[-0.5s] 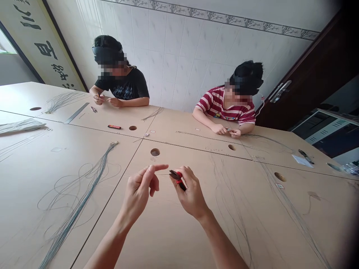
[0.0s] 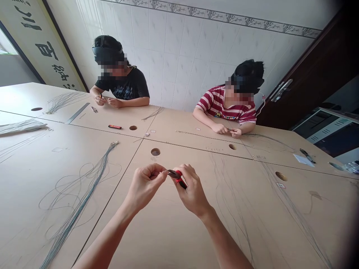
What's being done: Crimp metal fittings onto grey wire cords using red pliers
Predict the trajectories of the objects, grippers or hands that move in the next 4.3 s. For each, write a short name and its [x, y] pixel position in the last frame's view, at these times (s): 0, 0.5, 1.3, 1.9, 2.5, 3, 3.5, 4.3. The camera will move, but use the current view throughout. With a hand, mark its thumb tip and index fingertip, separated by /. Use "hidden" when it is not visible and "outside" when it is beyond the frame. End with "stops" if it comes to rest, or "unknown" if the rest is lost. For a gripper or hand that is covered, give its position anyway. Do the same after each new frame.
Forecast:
red-handled pliers: [177, 177] [181, 174] [188, 178] [187, 180] [191, 181] [192, 183] [193, 179] [209, 171]
grey wire cord with metal fitting: [166, 171] [169, 172] [172, 181] [171, 183] [174, 184] [175, 187] [177, 181] [189, 166]
left hand: [167, 172]/[167, 179] [168, 171]/[164, 179] [170, 180]/[168, 187] [169, 182]/[167, 189] [171, 187]/[158, 193] [172, 188]/[159, 193] [174, 184]/[162, 192] [184, 167]/[177, 175]
right hand: [174, 176]/[172, 178] [177, 175]/[176, 175] [191, 172]/[186, 174] [191, 172]/[187, 175] [195, 174]/[192, 178] [195, 175]/[193, 179] [197, 173]/[195, 178] [200, 173]/[197, 167]

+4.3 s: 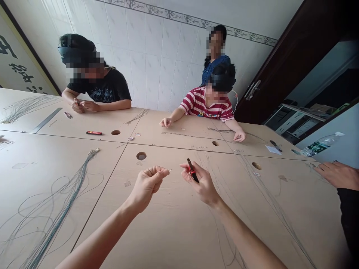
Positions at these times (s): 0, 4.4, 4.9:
red-handled pliers: [192, 170] [210, 137] [194, 137]
grey wire cord with metal fitting: [173, 168] [56, 185] hidden
left hand: [168, 170]/[162, 178] [75, 169]/[74, 172] [99, 155]/[96, 153]
right hand: [184, 173]/[181, 168] [205, 138]/[206, 141] [190, 139]/[192, 141]

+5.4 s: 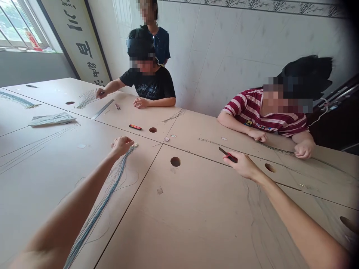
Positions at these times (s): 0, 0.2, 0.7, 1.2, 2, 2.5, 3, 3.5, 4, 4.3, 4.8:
red-handled pliers: [229, 155] [223, 157] [221, 160] [198, 156] [147, 144] stops
right hand: [225, 158]/[224, 160] [219, 159]/[219, 161] [216, 161]/[217, 165] [195, 159]/[195, 162] [142, 150]/[148, 147] [145, 155]/[151, 149] [145, 154]/[152, 149] [145, 154]/[152, 150] [145, 154]/[152, 150] [145, 149]/[152, 150] [144, 151]/[150, 148]

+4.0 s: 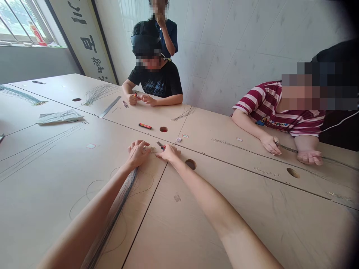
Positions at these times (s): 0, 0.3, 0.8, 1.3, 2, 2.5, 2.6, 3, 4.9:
red-handled pliers: [163, 146] [163, 145] [161, 145] [163, 147] [154, 151] [171, 149] [174, 147] [201, 134] hidden
grey wire cord with metal fitting: hidden hidden hidden hidden [143, 149] [156, 147] [158, 146] [172, 137] hidden
left hand: [150, 149]/[150, 147] [153, 156]/[153, 158] [146, 148]/[143, 145] [146, 148]/[140, 143] [146, 149]/[140, 144] [146, 149]/[141, 145] [146, 149]/[141, 145] [146, 149]/[141, 146] [176, 123]/[173, 118]
right hand: [157, 155]/[163, 151] [157, 150]/[163, 150] [155, 152]/[162, 149] [157, 152]/[163, 150] [153, 156]/[156, 152] [169, 154]/[171, 151] [173, 152]/[175, 149] [201, 138]/[201, 139] unknown

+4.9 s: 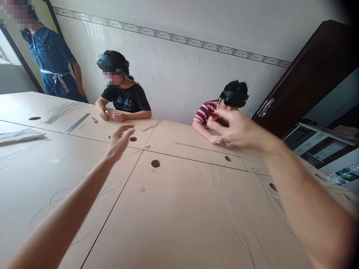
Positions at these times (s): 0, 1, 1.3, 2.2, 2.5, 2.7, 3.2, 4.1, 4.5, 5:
red-handled pliers: hidden [193, 151] [192, 155] stops
left hand: [133, 130]/[133, 128] [176, 149]/[174, 156] [179, 150]/[176, 158] [181, 153]/[180, 159] [181, 153]/[179, 159] [181, 154]/[179, 160] [181, 153]/[179, 159] [181, 156]/[180, 161] [180, 152]/[182, 158] [181, 154]/[179, 160]

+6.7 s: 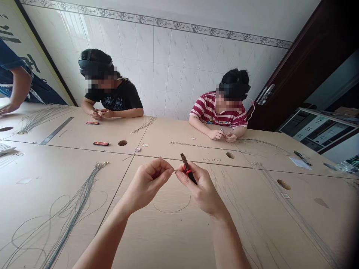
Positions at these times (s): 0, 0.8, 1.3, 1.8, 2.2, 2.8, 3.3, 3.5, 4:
red-handled pliers: [188, 170] [200, 165] [203, 163] [220, 178] [200, 189] [210, 165] [195, 169] [191, 172] [191, 177]
grey wire cord with metal fitting: [172, 211] [191, 196] [153, 163] [150, 164] [162, 171] [187, 188] [162, 179] [158, 177] [157, 174]
left hand: [172, 169]/[170, 177] [175, 197]/[171, 220] unknown
right hand: [178, 171]/[180, 179] [188, 165]/[191, 174] [195, 161]/[194, 166] [221, 174]/[219, 177] [192, 190]/[193, 200] [207, 159]/[207, 163] [191, 164]/[190, 169] [183, 171]/[183, 177] [178, 177]/[178, 184]

